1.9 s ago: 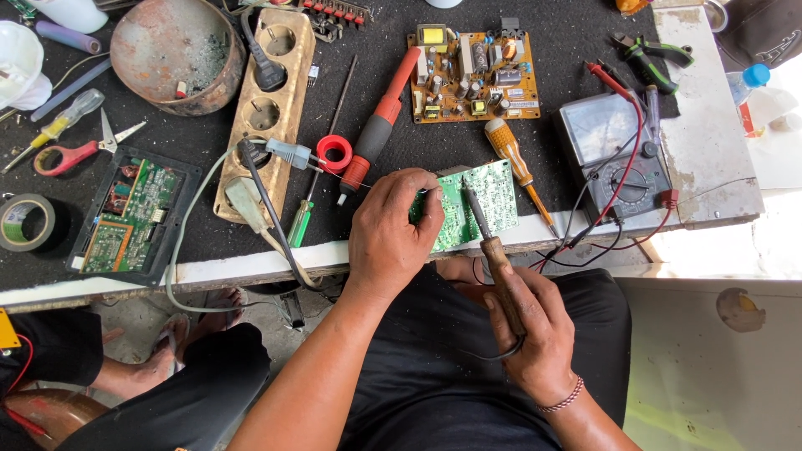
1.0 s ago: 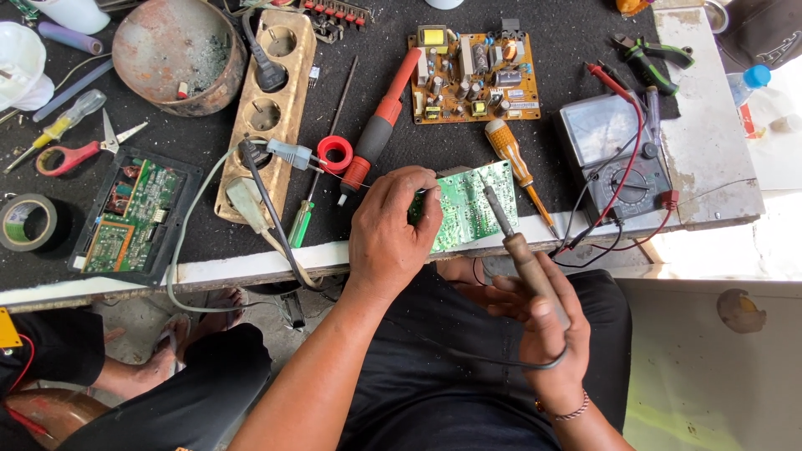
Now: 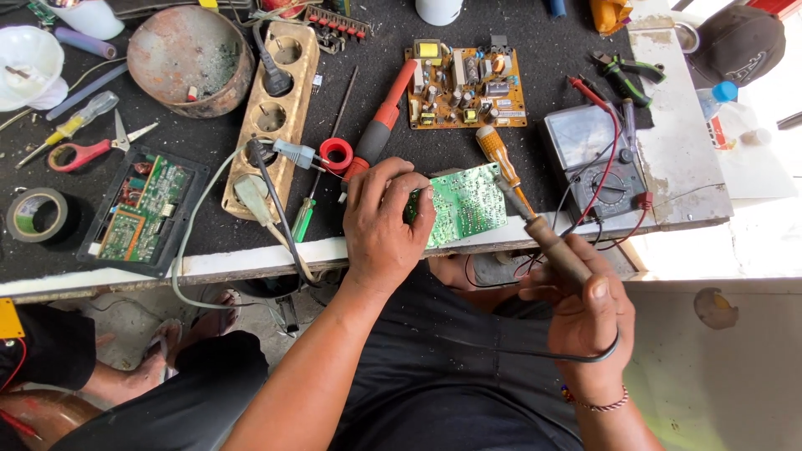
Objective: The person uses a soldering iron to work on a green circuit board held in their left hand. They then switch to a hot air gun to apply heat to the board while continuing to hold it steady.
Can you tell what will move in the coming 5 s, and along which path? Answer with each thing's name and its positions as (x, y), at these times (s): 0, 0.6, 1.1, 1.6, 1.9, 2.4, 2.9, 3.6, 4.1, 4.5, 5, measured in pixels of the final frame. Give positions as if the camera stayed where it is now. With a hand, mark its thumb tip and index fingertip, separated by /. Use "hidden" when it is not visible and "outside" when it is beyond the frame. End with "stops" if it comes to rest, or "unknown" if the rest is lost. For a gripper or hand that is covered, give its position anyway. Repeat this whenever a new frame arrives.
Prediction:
wooden-handled soldering iron: (548, 241) (577, 237) (578, 246) (571, 245) (569, 246) (574, 251) (535, 259) (556, 265) (531, 259) (509, 256) (501, 252)
left hand: (426, 188)/(424, 185) (434, 225)/(425, 211) (270, 255)/(272, 248) (104, 231)/(97, 218) (107, 232)/(103, 222) (120, 227)/(115, 226) (432, 272)/(418, 243) (453, 250)/(440, 176) (456, 247)/(433, 172) stops
right hand: (598, 284)/(573, 240) (595, 284)/(603, 239) (598, 290)/(602, 252) (589, 291)/(596, 252) (590, 290)/(596, 254) (586, 296)/(596, 260) (548, 302)/(551, 270) (572, 307)/(579, 269) (543, 299)/(555, 260) (513, 293)/(530, 257) (506, 289)/(519, 257)

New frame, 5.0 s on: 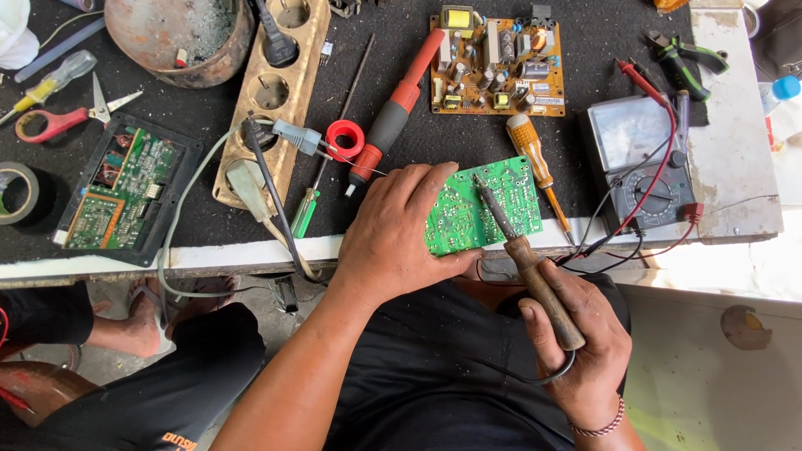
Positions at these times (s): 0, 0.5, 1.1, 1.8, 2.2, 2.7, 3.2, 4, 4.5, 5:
wooden-handled soldering iron: (528, 263) (573, 252) (598, 257) outside outside outside outside (559, 271) (538, 267) (532, 267)
right hand: (529, 305)/(548, 271) (605, 297)/(592, 254) (652, 297)/(622, 253) outside outside outside outside (556, 309)/(581, 275) (535, 303)/(552, 274) (528, 302)/(543, 275)

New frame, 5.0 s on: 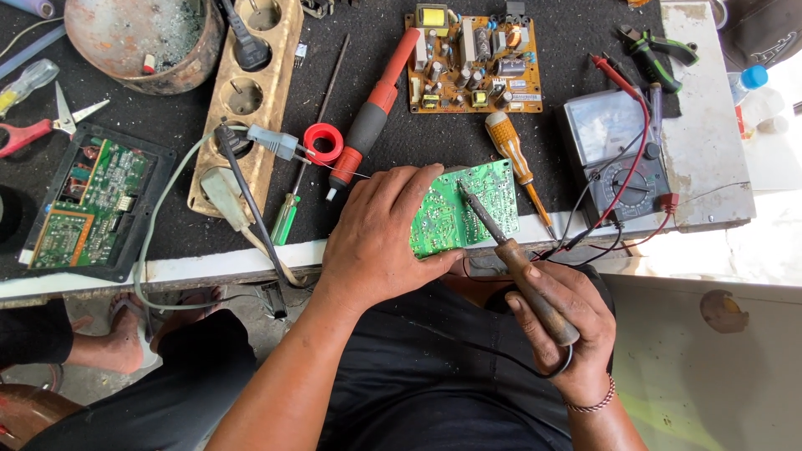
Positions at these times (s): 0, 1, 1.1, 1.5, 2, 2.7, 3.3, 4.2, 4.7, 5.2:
wooden-handled soldering iron: (518, 264) (515, 263) (514, 263) (515, 263) (513, 263) (512, 263) (548, 259) (569, 279) (566, 283) (563, 284)
green circuit board: (460, 208) (461, 208) (461, 208) (462, 208) (462, 208) (462, 210) (462, 212) (486, 235) stops
red and gray desoldering pump: (372, 114) (372, 114) (372, 114) (372, 114) (372, 114) (372, 114) (372, 114) (384, 91) (393, 50) (353, 63)
left hand: (456, 250)/(439, 169) (455, 251)/(439, 168) (456, 251)/(439, 169) (457, 249)/(439, 168) (458, 250)/(439, 167) (456, 251)/(439, 169) (453, 253)/(443, 167) (389, 117)/(360, 74) (394, 86)/(376, 55) (353, 78)/(381, 21)
right hand: (515, 299)/(528, 271) (513, 298)/(524, 274) (512, 297)/(523, 275) (513, 297)/(524, 275) (511, 298)/(520, 277) (507, 300)/(518, 278) (533, 297)/(557, 271) (551, 326)/(584, 295) stops

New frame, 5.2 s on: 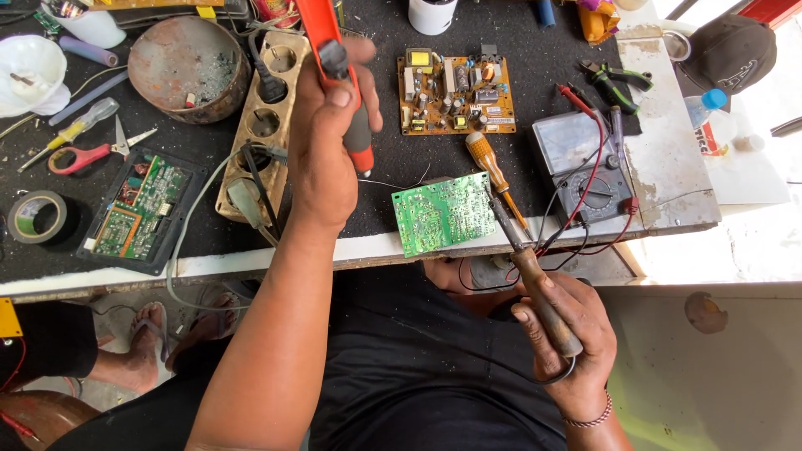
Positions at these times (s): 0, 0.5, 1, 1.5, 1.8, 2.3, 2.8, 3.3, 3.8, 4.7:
wooden-handled soldering iron: (530, 269) (503, 268) (495, 262) (491, 260) (491, 260) (491, 261) (491, 260) (491, 259) (491, 258) (524, 255)
red and gray desoldering pump: (341, 85) (337, 125) (354, 142) (349, 140) (347, 139) (348, 139) (351, 123) (407, 120) (423, 125) (372, 125)
left hand: (341, 96)/(363, 58) (343, 121)/(363, 127) (370, 141)/(384, 148) (367, 140)/(382, 148) (366, 142)/(381, 148) (367, 142)/(382, 147) (368, 129)/(377, 104) (429, 125)/(437, 128) (451, 137)/(447, 121) (396, 137)/(405, 123)
right hand: (519, 310)/(542, 279) (497, 303)/(511, 273) (487, 295)/(500, 267) (484, 293)/(496, 265) (484, 292)/(494, 267) (487, 288)/(494, 270) (490, 289)/(496, 269) (490, 288)/(495, 269) (490, 289)/(494, 269) (509, 288)/(527, 262)

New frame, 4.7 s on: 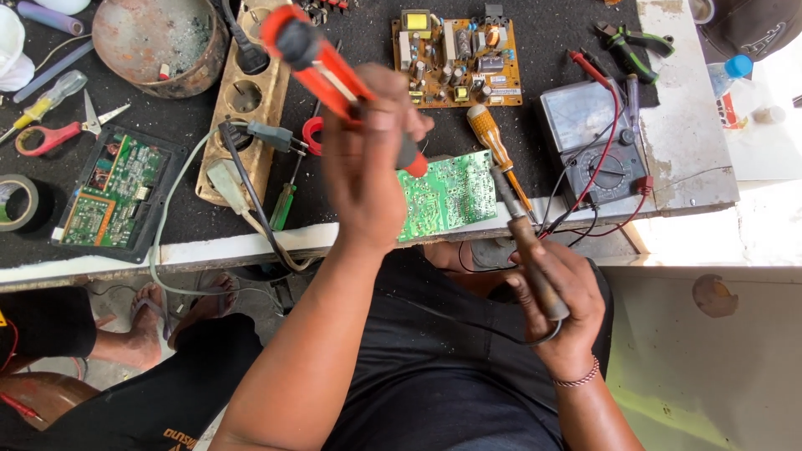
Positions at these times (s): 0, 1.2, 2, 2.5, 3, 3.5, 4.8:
wooden-handled soldering iron: (528, 243) (501, 251) (499, 298) (496, 297) (495, 297) (539, 285) (550, 250)
red and gray desoldering pump: (357, 103) (305, 143) (297, 147) (300, 148) (303, 146) (299, 140) (364, 182)
left hand: (385, 117)/(397, 100) (238, 96)/(318, 141) (203, 93)/(276, 126) (205, 95)/(278, 129) (210, 92)/(283, 130) (240, 101)/(280, 117) (330, 161)/(371, 162)
right hand: (511, 277)/(531, 250) (491, 287)/(508, 258) (516, 342)/(524, 300) (511, 342)/(518, 300) (513, 341)/(520, 297) (552, 334)/(567, 284) (501, 301)/(544, 291)

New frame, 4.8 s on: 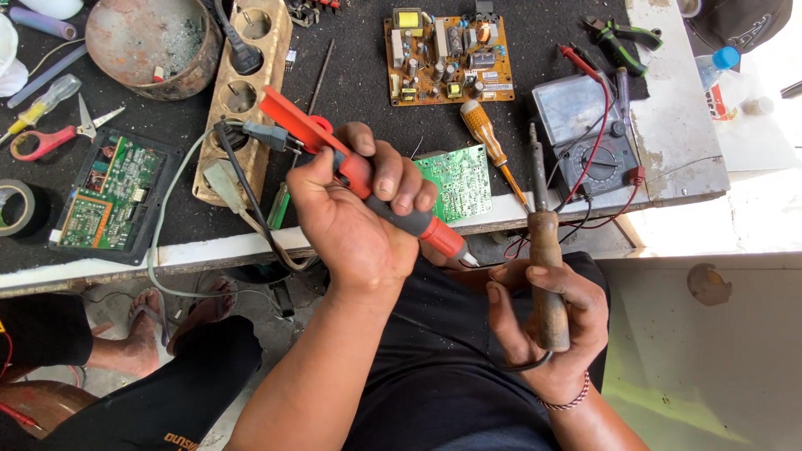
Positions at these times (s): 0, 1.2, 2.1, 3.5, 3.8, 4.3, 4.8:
wooden-handled soldering iron: (545, 241) (492, 243) (485, 241) stops
red and gray desoldering pump: (361, 175) (331, 139) (336, 140) (399, 119) (396, 120) (372, 109) (388, 117)
left hand: (327, 155)/(367, 155) (359, 131)/(334, 110) (365, 133)/(340, 111) (425, 124)/(434, 114) (420, 125)/(431, 114) (416, 119)/(397, 85) (422, 126)/(419, 105)
right hand: (499, 292)/(541, 280) (491, 277)/(505, 244) (480, 276)/(492, 245) stops

